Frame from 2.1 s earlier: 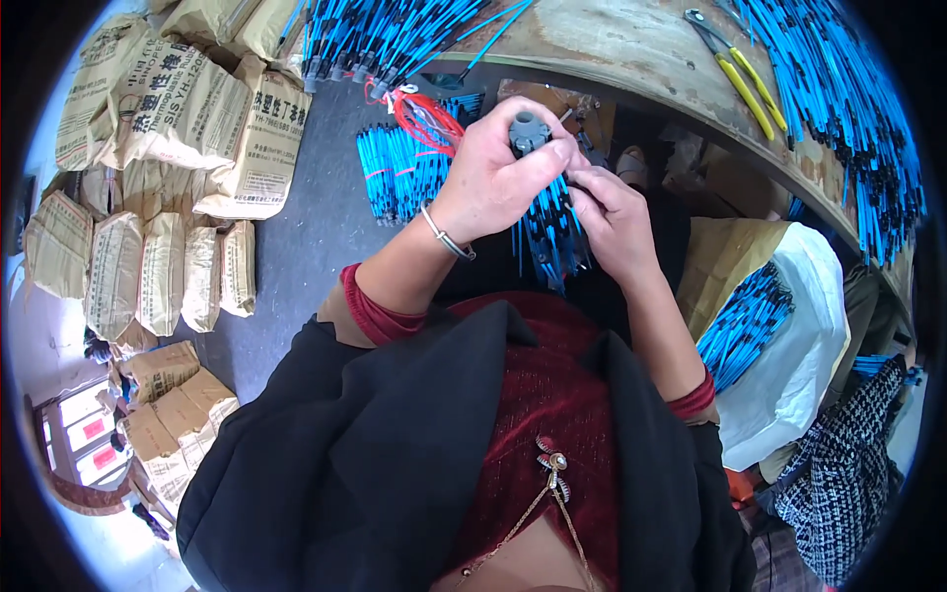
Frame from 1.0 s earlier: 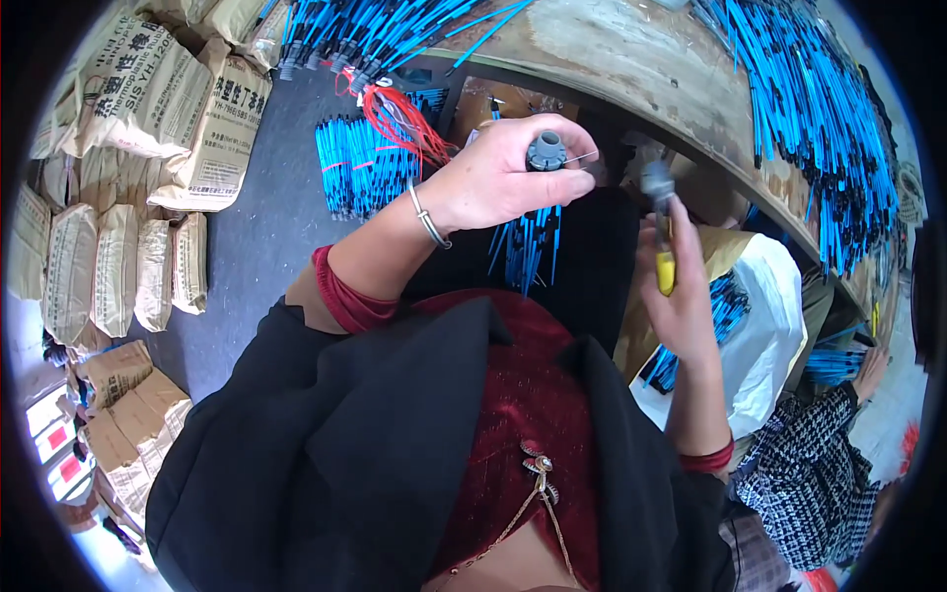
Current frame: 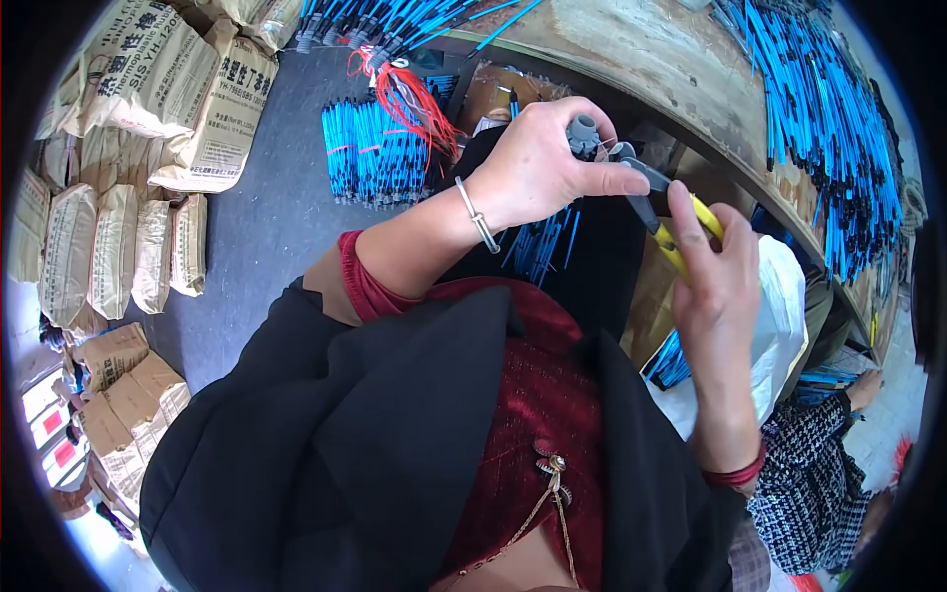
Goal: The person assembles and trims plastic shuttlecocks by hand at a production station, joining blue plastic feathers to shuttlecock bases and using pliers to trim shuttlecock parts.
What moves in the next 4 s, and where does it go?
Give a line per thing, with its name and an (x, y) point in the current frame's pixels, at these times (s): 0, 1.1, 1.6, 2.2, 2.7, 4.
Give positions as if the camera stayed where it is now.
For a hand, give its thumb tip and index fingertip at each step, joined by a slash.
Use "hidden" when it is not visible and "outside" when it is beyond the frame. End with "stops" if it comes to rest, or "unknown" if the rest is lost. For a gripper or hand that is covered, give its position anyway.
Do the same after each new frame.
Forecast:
yellow-handled cutting pliers: (669, 215) (676, 217) (669, 235) (668, 239) (673, 221) (666, 232)
left hand: (631, 194)/(609, 149) (646, 209)/(619, 166) (639, 223)/(617, 175) (624, 252)/(631, 204) (627, 228)/(635, 177) (632, 223)/(629, 187)
right hand: (694, 256)/(670, 193) (703, 236)/(691, 197) (697, 272)/(687, 213) (650, 310)/(678, 232) (684, 295)/(704, 211) (667, 298)/(682, 211)

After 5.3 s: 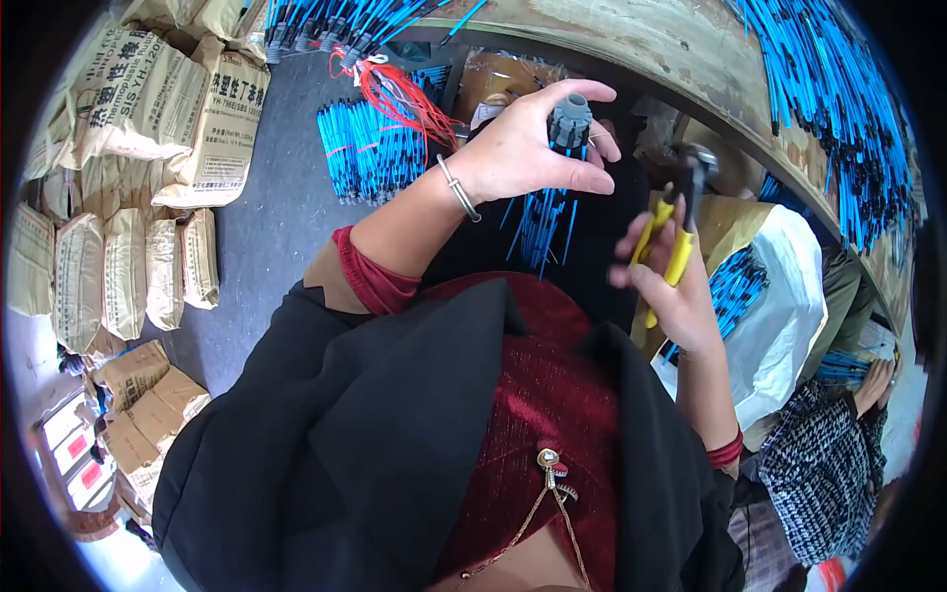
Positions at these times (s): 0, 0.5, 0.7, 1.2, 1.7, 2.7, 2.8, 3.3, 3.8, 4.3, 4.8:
bundle of blue and black ribs on a gray base: (550, 204) (534, 218) (535, 225) (563, 232) (549, 234) (556, 234) (558, 236) (569, 165) (530, 160) (776, 272) (617, 291)
yellow-handled cutting pliers: (673, 229) (647, 207) (665, 238) (675, 251) (656, 262) (663, 257) (672, 261) (741, 113) (729, 83) stops
left hand: (609, 185)/(616, 107) (594, 193)/(592, 146) (606, 215)/(610, 167) (623, 232)/(635, 187) (601, 254)/(622, 209) (610, 232)/(614, 197) (609, 232)/(616, 197) (601, 188)/(611, 133) (517, 40)/(522, 38) (615, 74)/(652, 96) (538, 232)/(535, 219)
right hand: (639, 259)/(653, 198) (663, 224)/(662, 172) (668, 283)/(661, 209) (677, 314)/(682, 243) (647, 334)/(651, 263) (671, 295)/(659, 269) (686, 301)/(673, 274) (727, 152)/(737, 124) (733, 305)/(717, 237) (807, 324)/(852, 282) (610, 327)/(649, 298)

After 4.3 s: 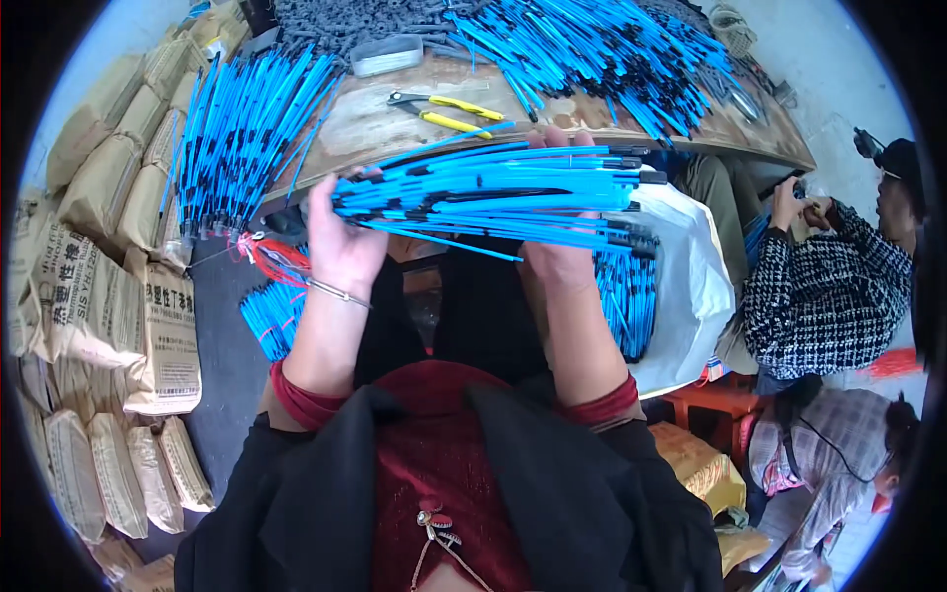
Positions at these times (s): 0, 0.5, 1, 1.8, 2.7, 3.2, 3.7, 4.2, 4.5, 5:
bundle of blue and black ribs on a gray base: (488, 192) (436, 299) (422, 285) (384, 253) (423, 257) (417, 261) (417, 258) (420, 250) (406, 237) (353, 285)
left hand: (329, 172)/(351, 168) (381, 297)/(380, 292) (400, 300)/(404, 288) (380, 237)/(378, 235) (400, 263)/(394, 260) (396, 262)/(393, 257) (395, 261)/(391, 255) (401, 255)/(400, 244) (395, 271)/(398, 251) (350, 287)/(353, 272)
right hand: (526, 194)/(569, 139) (416, 313)/(423, 276) (403, 296)/(409, 262) (391, 241)/(391, 206) (406, 240)/(419, 221) (400, 239)/(413, 224) (395, 237)/(408, 222) (402, 229)/(411, 211) (394, 230)/(405, 205) (403, 277)/(414, 207)

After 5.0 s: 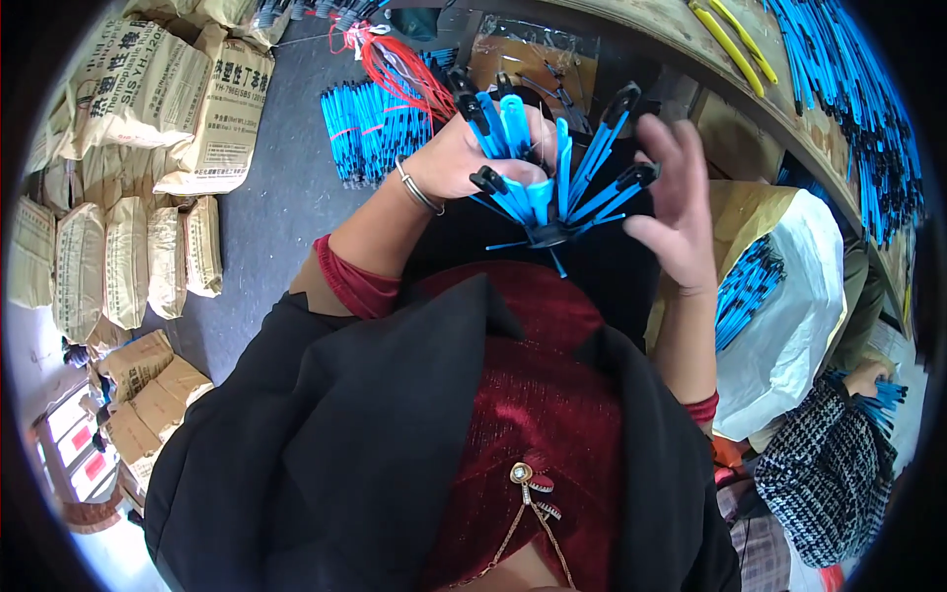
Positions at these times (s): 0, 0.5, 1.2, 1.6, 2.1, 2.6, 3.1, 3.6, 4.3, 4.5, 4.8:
bundle of blue and black ribs on a gray base: (545, 185) (567, 211) (588, 224) (621, 160) (620, 159) (750, 157) (736, 118) (715, 195) (553, 183) (556, 175) (557, 158)
left hand: (540, 187)/(553, 164) (560, 226)/(581, 196) (615, 209)/(606, 208) (645, 170)/(636, 161) (621, 146)/(623, 137) outside unknown
right hand: (632, 222)/(676, 122) (565, 214)/(562, 205) (580, 294)/(617, 195) (619, 206)/(627, 172) (602, 174)/(614, 156) (741, 167)/(751, 145) (729, 127)/(740, 118) (707, 211)/(712, 184) (548, 207)/(573, 184) (548, 194)/(572, 169) (547, 178)/(570, 153)

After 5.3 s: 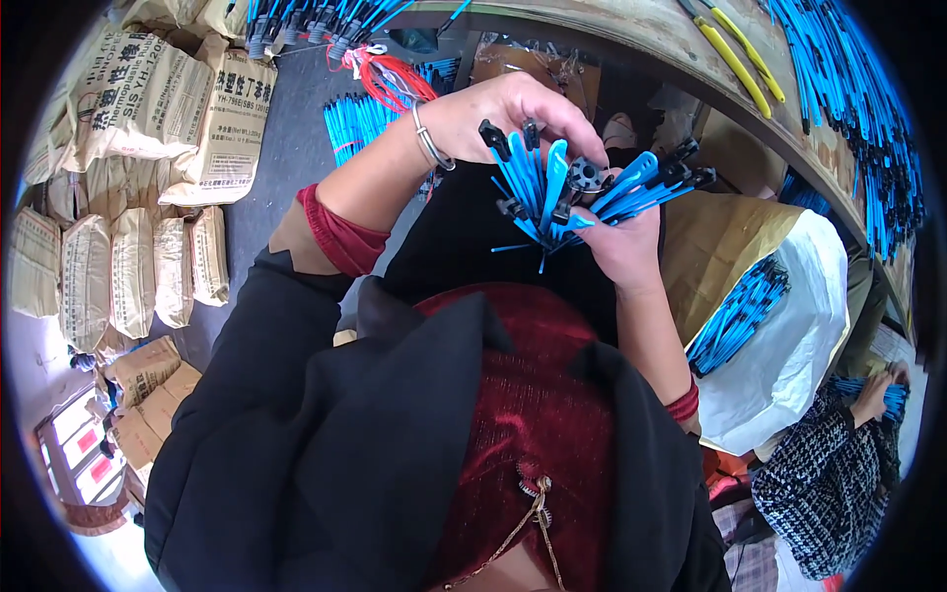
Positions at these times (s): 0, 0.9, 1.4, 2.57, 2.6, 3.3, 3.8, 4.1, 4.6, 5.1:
bundle of blue and black ribs on a gray base: (574, 200) (576, 192) (593, 217) (612, 234) (611, 233) (604, 193) (592, 192) (566, 222) (586, 222) (589, 190)
gray slotted plastic hub: (584, 176) (573, 170) (591, 192) (614, 201) (613, 200) (608, 172) (599, 170) (577, 207) (604, 207) (591, 183)
left hand: (564, 171)/(595, 160) (574, 205)/(580, 159) (585, 213)/(596, 174) (596, 213)/(625, 191) (597, 213)/(625, 189) (601, 178)/(628, 150) (582, 175)/(625, 144) (563, 201)/(646, 154) (572, 176)/(580, 113) (587, 215)/(585, 173)
right hand: (560, 217)/(583, 187) (559, 208)/(581, 178) (654, 180)/(622, 190) (611, 223)/(627, 195) (610, 224)/(625, 196) (617, 198)/(624, 165) (602, 212)/(596, 159) (580, 248)/(557, 182) (582, 243)/(586, 195) (576, 214)/(599, 169)

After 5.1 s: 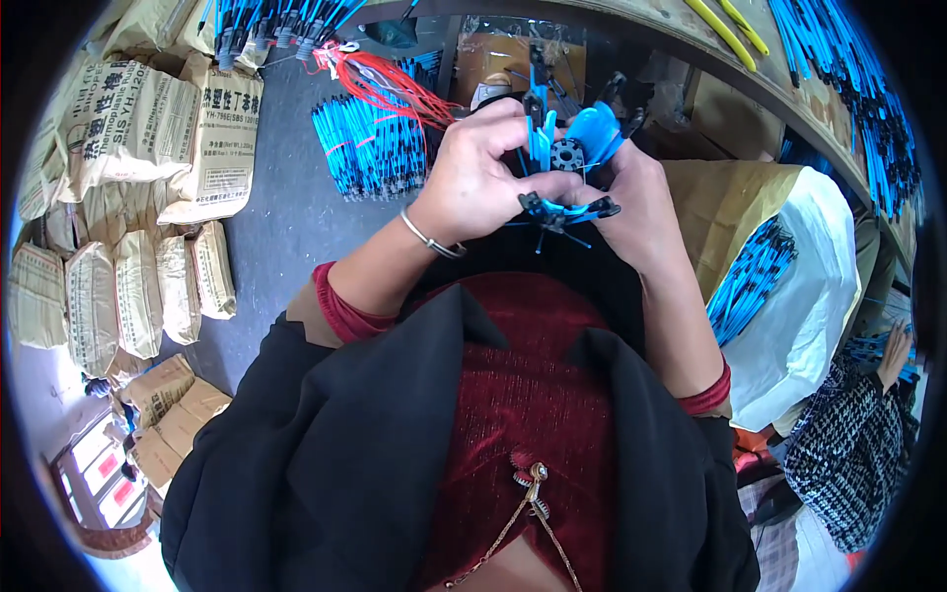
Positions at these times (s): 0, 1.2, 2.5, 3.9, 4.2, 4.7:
bundle of blue and black ribs on a gray base: (565, 163) (565, 146) (585, 149) (607, 187) (605, 184) (570, 164)
yellow-handled cutting pliers: (725, 24) (725, 24) (725, 24) (676, 254) (688, 217) (640, 206)
gray slotted plastic hub: (567, 155) (566, 138) (579, 139) (596, 181) (598, 183) (568, 154)
left hand: (565, 189)/(558, 145) (568, 173)/(566, 117) (602, 169)/(605, 124) (602, 222)/(617, 188) (606, 218)/(616, 176) (584, 189)/(592, 152)
right hand: (556, 190)/(576, 140) (570, 173)/(577, 141) (613, 183)/(593, 150) (662, 269)/(695, 218) (697, 231)/(687, 210) (652, 240)/(652, 200)

